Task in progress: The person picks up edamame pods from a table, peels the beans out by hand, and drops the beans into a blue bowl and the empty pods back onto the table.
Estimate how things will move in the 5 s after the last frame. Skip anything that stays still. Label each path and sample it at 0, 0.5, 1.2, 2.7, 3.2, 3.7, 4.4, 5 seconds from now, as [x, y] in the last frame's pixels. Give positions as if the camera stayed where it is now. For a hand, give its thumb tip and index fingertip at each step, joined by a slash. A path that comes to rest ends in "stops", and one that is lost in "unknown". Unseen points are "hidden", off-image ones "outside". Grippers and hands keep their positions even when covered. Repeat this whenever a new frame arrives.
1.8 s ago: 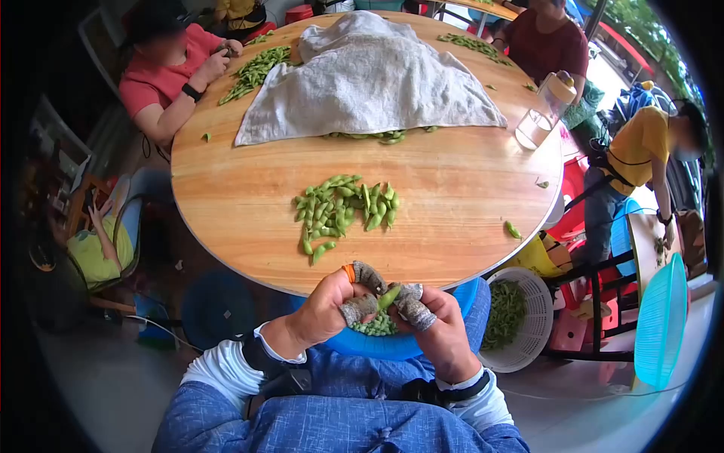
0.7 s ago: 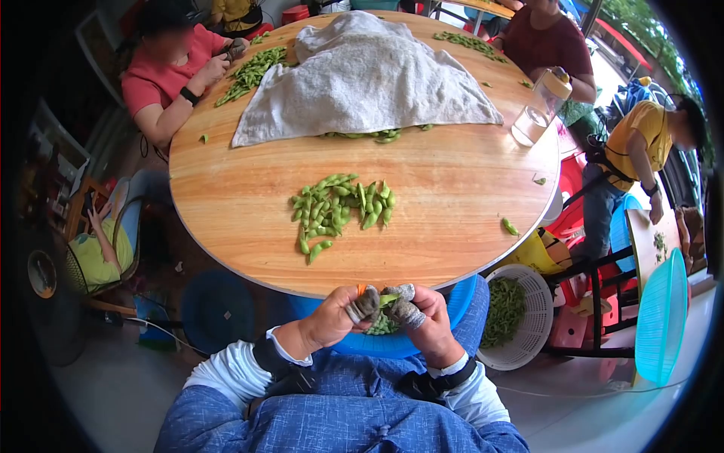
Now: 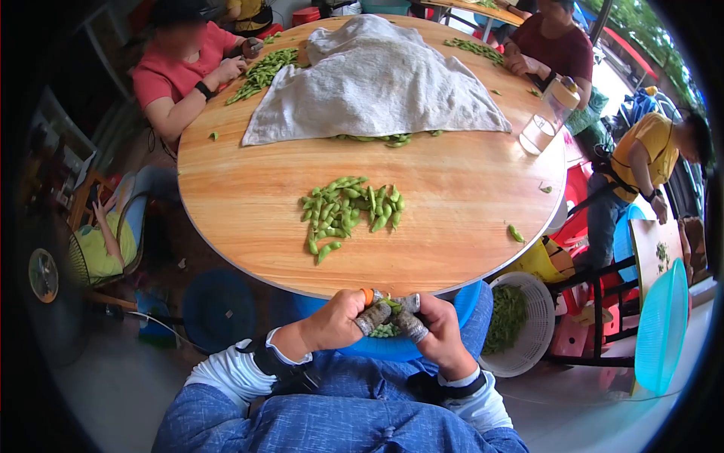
green edamame pod: [391, 306] [412, 311] hidden hidden hidden hidden hidden hidden
green edamame pod: [327, 250] [327, 250] [369, 258] [404, 307] [403, 312] [396, 309] [405, 305] [399, 313]
left hand: [390, 310]/[396, 312] [373, 314]/[384, 308] [371, 263]/[374, 259] [402, 319]/[400, 315] [396, 322]/[402, 309] [392, 318]/[388, 302] [371, 323]/[390, 303] [386, 314]/[391, 325]
right hand: [398, 321]/[392, 310] [428, 319]/[425, 308] [401, 315]/[397, 290] [411, 313]/[404, 303] [410, 322]/[401, 310] [404, 319]/[404, 310] [407, 315]/[399, 305] [401, 328]/[400, 314]

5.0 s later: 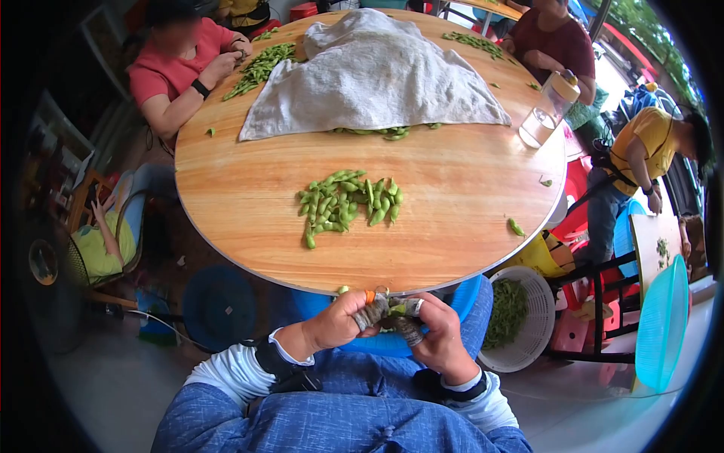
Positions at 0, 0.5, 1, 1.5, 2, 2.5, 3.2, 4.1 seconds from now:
green edamame pod: [397, 308] [429, 301] hidden hidden hidden hidden hidden hidden
green edamame pod: [310, 239] [310, 239] [310, 239] [300, 234] [382, 286] [385, 292] [387, 286] [384, 301]
left hand: [385, 309]/[389, 320] [353, 305]/[364, 297] [340, 299]/[339, 293] [303, 241]/[296, 235] [365, 287]/[359, 301] [372, 292]/[369, 303] [376, 289]/[371, 303] [371, 308]/[381, 303]
right hand: [400, 323]/[399, 309] [432, 309]/[431, 303] [479, 286]/[478, 275] [487, 240]/[488, 231] [392, 300]/[381, 290] [395, 306]/[386, 292] [392, 296]/[386, 286] [388, 317]/[386, 304]

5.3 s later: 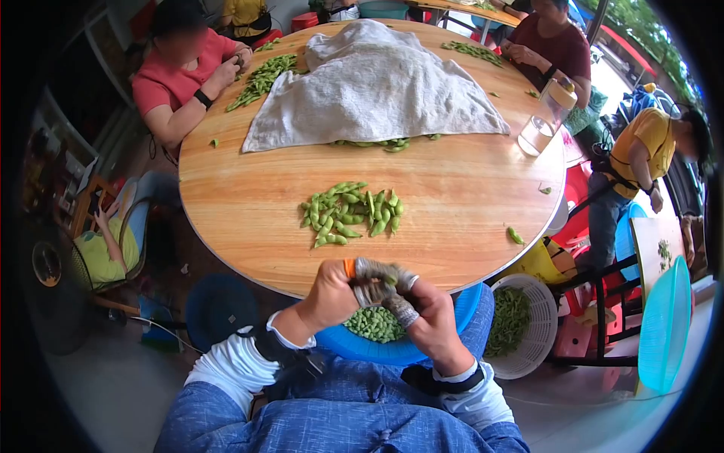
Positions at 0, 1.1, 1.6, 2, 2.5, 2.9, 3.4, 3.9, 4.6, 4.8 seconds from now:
green edamame pod: [390, 280] [404, 316] [404, 314] [404, 315] [404, 310] [403, 309] [404, 306] [402, 308] [396, 313] [396, 313]
left hand: [391, 290]/[395, 275] [395, 327]/[391, 325] [397, 318]/[390, 323] [401, 317]/[389, 328] [385, 326]/[395, 301] [390, 323]/[396, 302] [403, 319]/[404, 306] [390, 321]/[394, 308] [386, 329]/[392, 306] [393, 325]/[396, 310]
right hand: [393, 302]/[394, 274] [416, 317]/[411, 299] [416, 325]/[405, 311] [414, 325]/[406, 311] [411, 316]/[406, 303] [410, 319]/[404, 304] [408, 316]/[402, 304] [408, 318]/[405, 308] [402, 324]/[402, 316] [401, 320]/[396, 311]

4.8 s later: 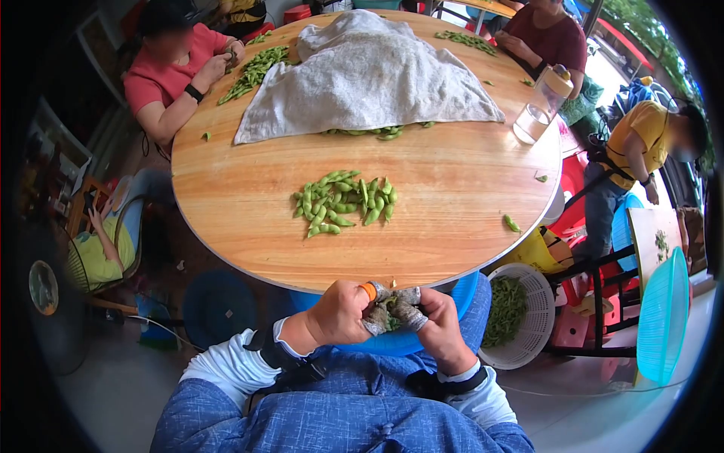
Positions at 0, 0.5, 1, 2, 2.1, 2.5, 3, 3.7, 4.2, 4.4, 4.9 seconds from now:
green edamame pod: [391, 304] [395, 299] [442, 307] hidden hidden hidden hidden hidden hidden hidden hidden
green edamame pod: [330, 228] [330, 228] [330, 228] [342, 230] [351, 233] [390, 292] [401, 284] [403, 295] stops
left hand: [388, 315]/[391, 300] [372, 283]/[379, 293] [422, 291]/[421, 295] [337, 234]/[330, 229] [347, 233]/[344, 233] [379, 289]/[382, 279] [384, 294]/[392, 308] [374, 309]/[377, 302] [385, 310]/[387, 300] [386, 308]/[395, 301] [381, 315]/[387, 315]
right hand: [397, 311]/[391, 301] [414, 299]/[405, 291] [460, 310]/[451, 290] [478, 295]/[474, 284] [423, 304]/[419, 284] [373, 296]/[367, 272] [409, 292]/[413, 266] [413, 303]/[402, 302] [409, 303]/[401, 295] [408, 308]/[398, 295] [406, 309]/[397, 301]

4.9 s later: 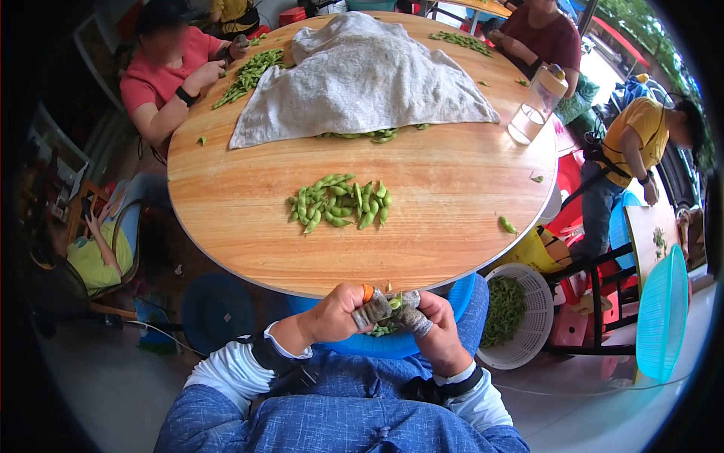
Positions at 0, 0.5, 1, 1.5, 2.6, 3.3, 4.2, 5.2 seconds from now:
green edamame pod: [395, 302] [385, 302] [383, 317] [388, 322] hidden hidden hidden hidden
green edamame pod: [337, 221] [337, 221] [337, 221] [337, 221] [349, 230] [385, 315] [378, 324] [378, 317]
left hand: [377, 319]/[383, 318] [374, 306]/[386, 301] [382, 327]/[383, 323] [380, 325]/[392, 315] [345, 239]/[346, 228] [382, 331]/[387, 317] [364, 333]/[358, 330] [370, 323]/[378, 321]
right hand: [402, 312]/[392, 304] [397, 313]/[395, 302] [389, 330]/[385, 323] [405, 326]/[405, 320] [482, 257]/[478, 246] [400, 313]/[394, 295] [388, 325]/[382, 323] [380, 330]/[376, 322]

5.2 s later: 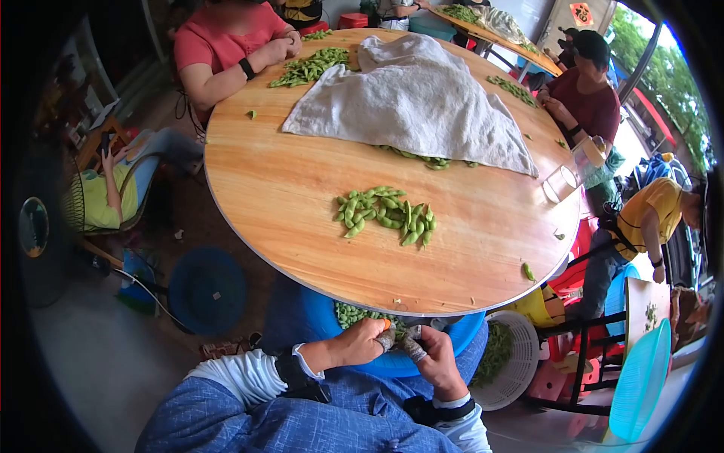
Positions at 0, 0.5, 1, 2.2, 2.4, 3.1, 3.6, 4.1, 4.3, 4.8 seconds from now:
green edamame pod: [399, 333] [420, 333] hidden hidden hidden hidden hidden hidden hidden hidden
green edamame pod: hidden hidden [402, 228] [416, 320] [417, 321] [411, 329] [413, 322] [406, 332] [403, 338] hidden
left hand: [390, 337]/[396, 337] [391, 347]/[393, 334] [393, 236]/[395, 223] [395, 324]/[403, 314] [389, 327]/[394, 318] [403, 336]/[411, 325] [407, 323]/[409, 328] [395, 335]/[410, 329] [387, 339]/[400, 334] [410, 249]/[406, 239]
right hand: [401, 345]/[399, 337] [425, 332]/[424, 332] [496, 337]/[497, 327] [433, 330]/[421, 326] [431, 327]/[420, 323] [429, 330]/[417, 324] [424, 335]/[415, 320] [412, 347]/[411, 337] [417, 345]/[416, 335] [484, 329]/[485, 320]

